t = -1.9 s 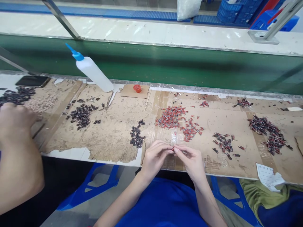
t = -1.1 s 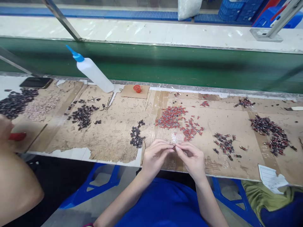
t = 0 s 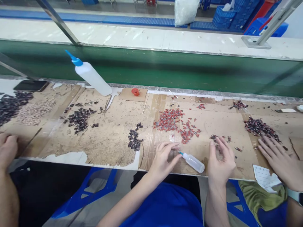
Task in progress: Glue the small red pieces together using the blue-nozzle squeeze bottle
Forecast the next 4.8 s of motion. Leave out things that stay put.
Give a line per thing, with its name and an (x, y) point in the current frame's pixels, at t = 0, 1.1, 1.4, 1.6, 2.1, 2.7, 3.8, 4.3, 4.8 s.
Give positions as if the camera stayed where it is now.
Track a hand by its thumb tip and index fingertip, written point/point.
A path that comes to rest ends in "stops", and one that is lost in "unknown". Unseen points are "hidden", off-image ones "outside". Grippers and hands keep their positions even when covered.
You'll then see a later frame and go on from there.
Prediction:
small clear glue bottle with blue nozzle: (193, 162) (212, 155) (222, 157) (223, 156) (200, 152) (183, 148) (181, 147) (182, 147) (191, 149)
left hand: (179, 154)/(179, 143) (188, 151)/(193, 132) (141, 125)/(144, 126) (141, 125)/(143, 127) (160, 143)/(161, 147) (163, 147)/(165, 146) stops
right hand: (207, 144)/(209, 138) (214, 154)/(212, 150) (225, 157)/(221, 156) (225, 154)/(218, 150) (201, 148)/(198, 151) (181, 145)/(180, 147) (179, 144)/(178, 146) (181, 144)/(179, 147) (193, 145)/(189, 147)

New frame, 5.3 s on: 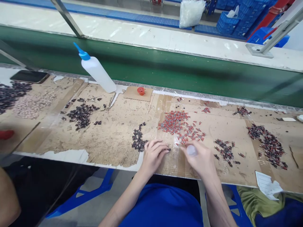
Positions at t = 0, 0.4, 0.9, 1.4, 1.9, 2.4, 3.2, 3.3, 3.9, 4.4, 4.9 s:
small clear glue bottle with blue nozzle: (191, 151) (176, 162) (176, 162) (176, 162) (176, 162) (176, 162) (176, 162) (179, 161) (190, 150) (186, 148) (184, 147)
tiny black plastic piece: (169, 149) (167, 146) (165, 145) (165, 146) (168, 146) (174, 150) hidden hidden hidden hidden hidden
tiny red plastic piece: hidden (178, 142) (167, 144) (166, 145) (169, 146) (176, 149) hidden hidden hidden hidden hidden
left hand: (166, 149)/(168, 150) (164, 147)/(166, 147) (162, 147)/(166, 144) (162, 147)/(167, 145) (166, 148)/(170, 146) (173, 151)/(176, 150) (148, 138)/(154, 140) (154, 140)/(160, 143) (166, 152)/(167, 149) (165, 150)/(166, 151) (165, 150)/(166, 152)
right hand: (183, 147)/(186, 146) (178, 145)/(177, 145) (172, 144)/(167, 144) (168, 146)/(164, 146) (171, 147)/(166, 147) (177, 151)/(172, 150) (177, 165)/(174, 155) (177, 164)/(175, 157) (182, 146)/(182, 148) (182, 144)/(179, 153) (180, 143)/(179, 154)

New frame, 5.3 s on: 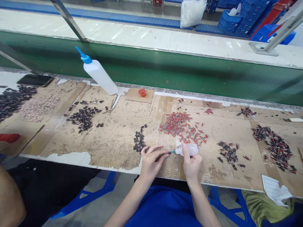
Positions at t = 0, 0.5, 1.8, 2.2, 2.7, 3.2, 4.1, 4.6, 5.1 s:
small clear glue bottle with blue nozzle: (187, 149) (186, 150) (187, 149) (196, 154) (211, 156) stops
tiny black plastic piece: (169, 153) (170, 153) (169, 153) (169, 153) (170, 153) (170, 151) (176, 153) (178, 156) (183, 160)
tiny red plastic piece: hidden hidden hidden hidden hidden (181, 143) (178, 152) (180, 154) (185, 159)
left hand: (166, 153)/(167, 155) (166, 152)/(167, 155) (166, 152)/(168, 155) (166, 152)/(167, 154) (165, 151)/(169, 153) (166, 152)/(171, 150) (173, 155)/(177, 154) (178, 158)/(180, 157) (185, 160)/(187, 160)
right hand: (183, 145)/(182, 156) (182, 146)/(183, 158) (183, 145)/(182, 155) (194, 148)/(189, 149) (204, 148)/(209, 144) (183, 143)/(180, 145) (178, 154)/(174, 152) (181, 156)/(177, 154) (189, 163)/(184, 158)

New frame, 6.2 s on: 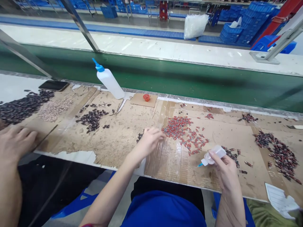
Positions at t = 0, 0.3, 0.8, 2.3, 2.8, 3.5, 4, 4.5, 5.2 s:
small clear glue bottle with blue nozzle: (214, 156) (209, 158) (196, 159) (194, 157) (196, 158) (206, 157) (213, 157) stops
tiny black plastic piece: hidden hidden (176, 156) (176, 155) (176, 155) (176, 155) (172, 150) (177, 152) (179, 155)
left hand: (161, 138)/(165, 140) (177, 157)/(182, 157) (174, 155)/(177, 154) (174, 154)/(175, 154) (174, 155)/(176, 154) (174, 155)/(177, 153) (170, 150)/(171, 148) (177, 155)/(176, 150) (179, 160)/(178, 154)
right hand: (208, 151)/(208, 153) (208, 151)/(203, 155) (194, 154)/(191, 157) (191, 153)/(189, 155) (193, 152)/(191, 154) (196, 148)/(194, 146) (183, 143)/(180, 145) (180, 150)/(181, 153) (180, 158)/(182, 156)

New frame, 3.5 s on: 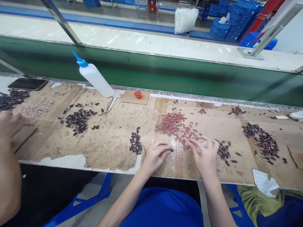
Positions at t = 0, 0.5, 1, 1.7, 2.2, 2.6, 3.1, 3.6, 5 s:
small clear glue bottle with blue nozzle: (200, 150) (207, 149) (207, 149) (207, 149) (207, 149) (207, 149) (207, 149) (204, 153) (188, 150)
tiny black plastic piece: (171, 150) (167, 146) (172, 148) (174, 151) (175, 154) (187, 155) hidden hidden hidden
tiny red plastic piece: hidden hidden (175, 145) (176, 149) (176, 153) (188, 155) hidden hidden hidden
left hand: (170, 150)/(172, 148) (165, 146)/(166, 145) (172, 151)/(171, 145) (174, 155)/(173, 150) (174, 157)/(172, 152) (187, 159)/(179, 148) (139, 127)/(140, 128) (169, 148)/(171, 150) (168, 153)/(168, 151)
right hand: (190, 142)/(188, 141) (178, 138)/(175, 141) (175, 146)/(176, 148) (175, 153)/(177, 151) (178, 156)/(175, 152) (189, 156)/(184, 155) (212, 145)/(219, 145) (204, 149)/(200, 150) (185, 145)/(183, 150)

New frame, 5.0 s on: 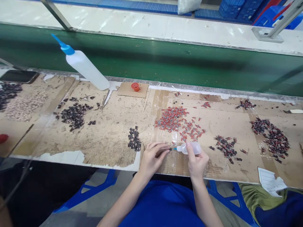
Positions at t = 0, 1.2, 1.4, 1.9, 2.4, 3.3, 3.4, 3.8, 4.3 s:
small clear glue bottle with blue nozzle: (189, 148) (196, 151) (200, 155) (201, 152) stops
tiny black plastic piece: (170, 149) (170, 150) (170, 149) (167, 148) (167, 148) (177, 157) (180, 158) hidden hidden
tiny red plastic piece: hidden hidden hidden (173, 142) (169, 147) (178, 156) (181, 157) hidden hidden
left hand: (168, 150)/(169, 148) (168, 150)/(169, 148) (167, 150)/(170, 144) (165, 149)/(166, 146) (165, 151)/(166, 147) (179, 160)/(173, 151) (182, 162)/(175, 152) (152, 135)/(152, 130) (146, 129)/(147, 130)
right hand: (187, 143)/(185, 148) (194, 146)/(192, 150) (199, 149)/(209, 146) (173, 140)/(173, 143) (171, 148)/(168, 144) (179, 159)/(176, 157) (183, 159)/(180, 161) (226, 151)/(224, 148) (193, 146)/(201, 142)

